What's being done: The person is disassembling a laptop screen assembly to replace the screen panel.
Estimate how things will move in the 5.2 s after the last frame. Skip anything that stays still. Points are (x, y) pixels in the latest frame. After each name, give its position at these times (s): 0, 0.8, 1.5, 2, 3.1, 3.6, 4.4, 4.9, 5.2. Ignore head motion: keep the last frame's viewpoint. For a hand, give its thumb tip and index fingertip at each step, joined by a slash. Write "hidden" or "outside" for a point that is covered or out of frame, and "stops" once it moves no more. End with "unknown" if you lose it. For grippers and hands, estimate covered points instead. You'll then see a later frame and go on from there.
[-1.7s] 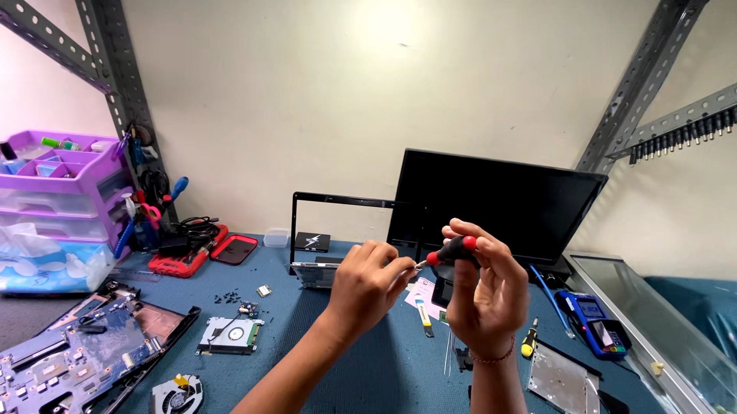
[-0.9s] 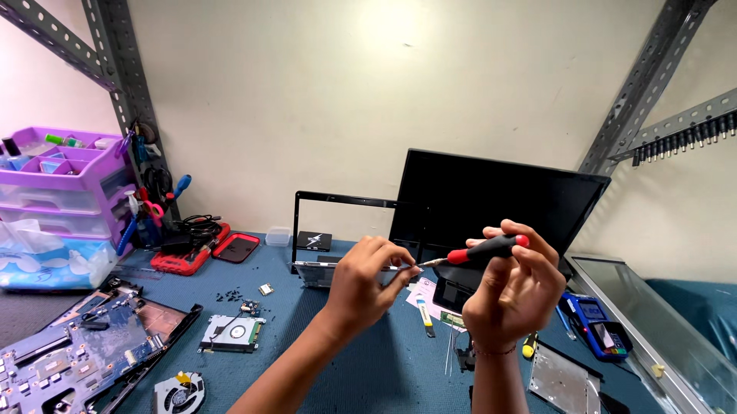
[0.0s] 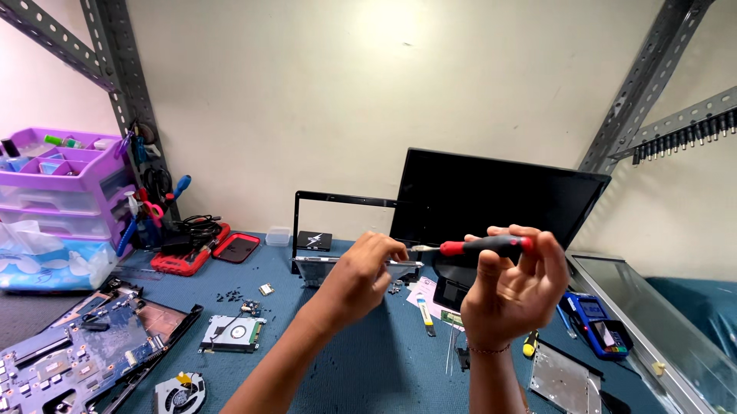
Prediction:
red and black screwdriver: (470, 247) (408, 221) (414, 230) (412, 232) (382, 218) (375, 214) (380, 227) (386, 243) (384, 251)
laptop screen panel: (355, 273) (356, 263) (364, 258) (364, 259) (358, 262) (358, 263) (358, 265) (359, 269) (358, 271)
left hand: (376, 269)/(401, 258) (365, 247)/(359, 232) (363, 242)/(361, 243) (364, 242)/(361, 242) (363, 243)/(362, 241) (363, 245)/(360, 243) (364, 249)/(359, 249) (366, 256)/(362, 256) (368, 258)/(365, 258)
right hand: (494, 255)/(546, 238) (413, 221)/(455, 191) (420, 238)/(461, 214) (423, 241)/(463, 216) (393, 220)/(397, 189) (378, 216)/(386, 187) (390, 230)/(397, 206) (392, 250)/(402, 226) (362, 264)/(398, 235)

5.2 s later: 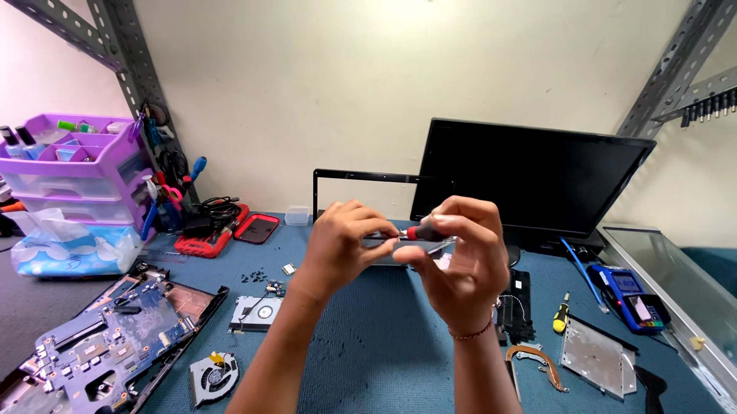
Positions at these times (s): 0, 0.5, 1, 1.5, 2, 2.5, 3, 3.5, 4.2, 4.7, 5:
right hand: (398, 247)/(437, 215) (421, 243)/(412, 223) (417, 236)/(427, 220) (407, 239)/(424, 224) (403, 243)/(432, 220) (449, 223)/(451, 204) (431, 227)/(441, 205) (423, 225)/(453, 204) (411, 230)/(437, 214) (419, 228)/(453, 203) (431, 229)/(445, 205)

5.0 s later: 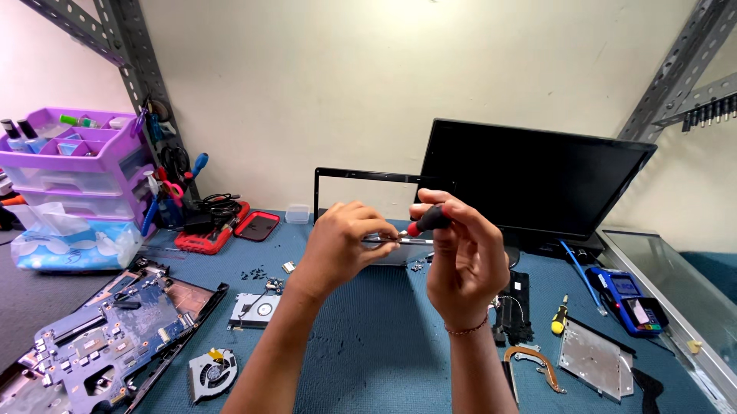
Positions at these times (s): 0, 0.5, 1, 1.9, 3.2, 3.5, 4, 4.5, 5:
red and black screwdriver: (421, 224) (429, 219) (429, 229) (433, 221) (435, 218) (447, 219) (461, 216) (452, 210) (451, 209)
left hand: (394, 242)/(395, 238) (394, 243)/(396, 238) (394, 243)/(394, 239) (395, 245)/(395, 241) (393, 244)/(394, 240) (393, 246)/(394, 242) (396, 242)/(395, 240) (397, 231)/(396, 228) (381, 257)/(386, 217)
right hand: (435, 227)/(449, 203) (437, 223)/(468, 195) (425, 232)/(466, 204) (451, 225)/(470, 185) (457, 219)/(487, 176) (479, 219)/(504, 189) (502, 217)/(529, 193) (481, 210)/(528, 186) (482, 210)/(530, 186)

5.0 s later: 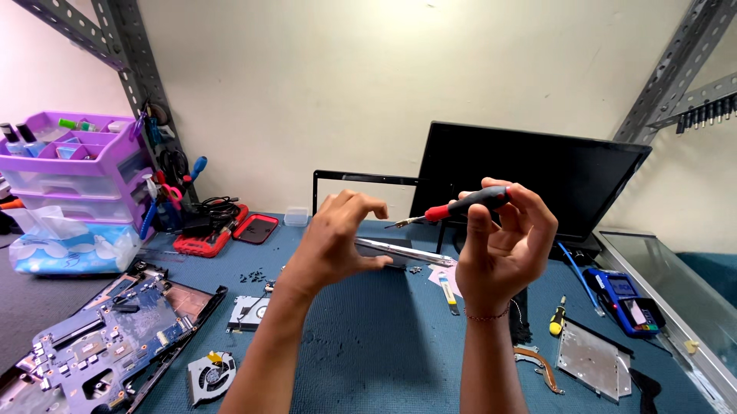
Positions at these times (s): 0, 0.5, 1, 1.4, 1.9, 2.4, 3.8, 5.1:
red and black screwdriver: (450, 209) (496, 221) (441, 239) (484, 223) (494, 226) (461, 228) (448, 229) (462, 239)
laptop screen panel: (383, 253) (381, 249) (375, 247) (387, 249) (397, 250) (394, 254) stops
left hand: (380, 258)/(386, 218) (380, 235)/(379, 232) (351, 238)/(351, 226) (363, 236)/(364, 227) (395, 245)/(392, 237) (396, 248)/(394, 242) (401, 249)/(393, 243) (406, 256)/(399, 250)
right hand: (480, 210)/(527, 186) (465, 202)/(482, 180) (430, 241)/(423, 233) (469, 235)/(457, 208) (495, 220)/(522, 193) (453, 226)/(483, 198) (446, 234)/(502, 192) (472, 244)/(519, 233)

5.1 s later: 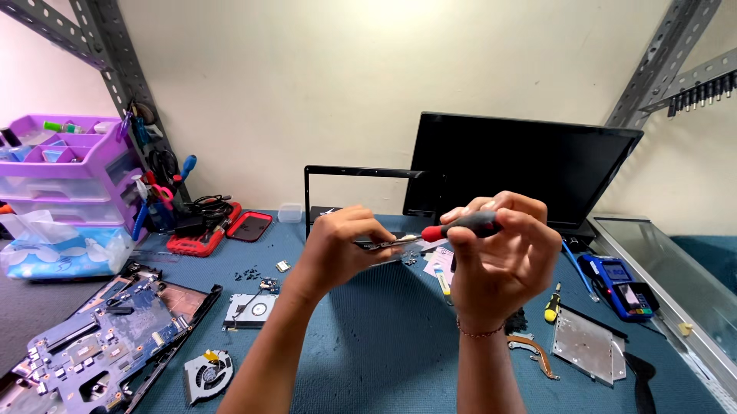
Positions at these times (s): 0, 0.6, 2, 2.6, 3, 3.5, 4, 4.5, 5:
red and black screwdriver: (447, 230) (435, 226) (451, 219) (476, 223) (468, 216) (466, 217) (469, 218) (457, 217) (401, 410)
laptop screen panel: (389, 250) (385, 249) (392, 247) (401, 256) (401, 244) (408, 240) (406, 242) (407, 242) (401, 245)
left hand: (397, 248)/(389, 243) (392, 245)/(385, 240) (402, 250)/(391, 243) (418, 258)/(411, 250) (411, 245)/(407, 232) (413, 237)/(409, 227) (414, 241)/(408, 231) (413, 237)/(405, 229) (402, 225)/(396, 231)
right hand: (456, 235)/(503, 222) (442, 241)/(484, 208) (473, 219)/(515, 183) (492, 216)/(560, 178) (488, 222)/(532, 195) (486, 222)/(522, 202) (468, 222)/(541, 201) (497, 223)/(506, 179) (419, 221)/(409, 206)

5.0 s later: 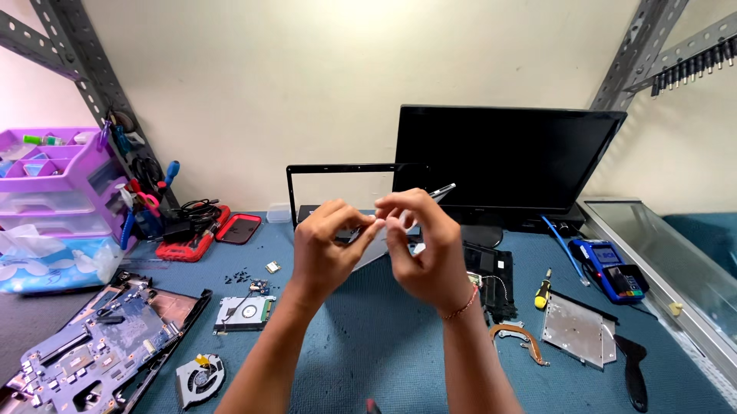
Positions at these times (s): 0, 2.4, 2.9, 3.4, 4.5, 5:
red and black screwdriver: (372, 407) (372, 407) outside (374, 395) (441, 190) (442, 194)

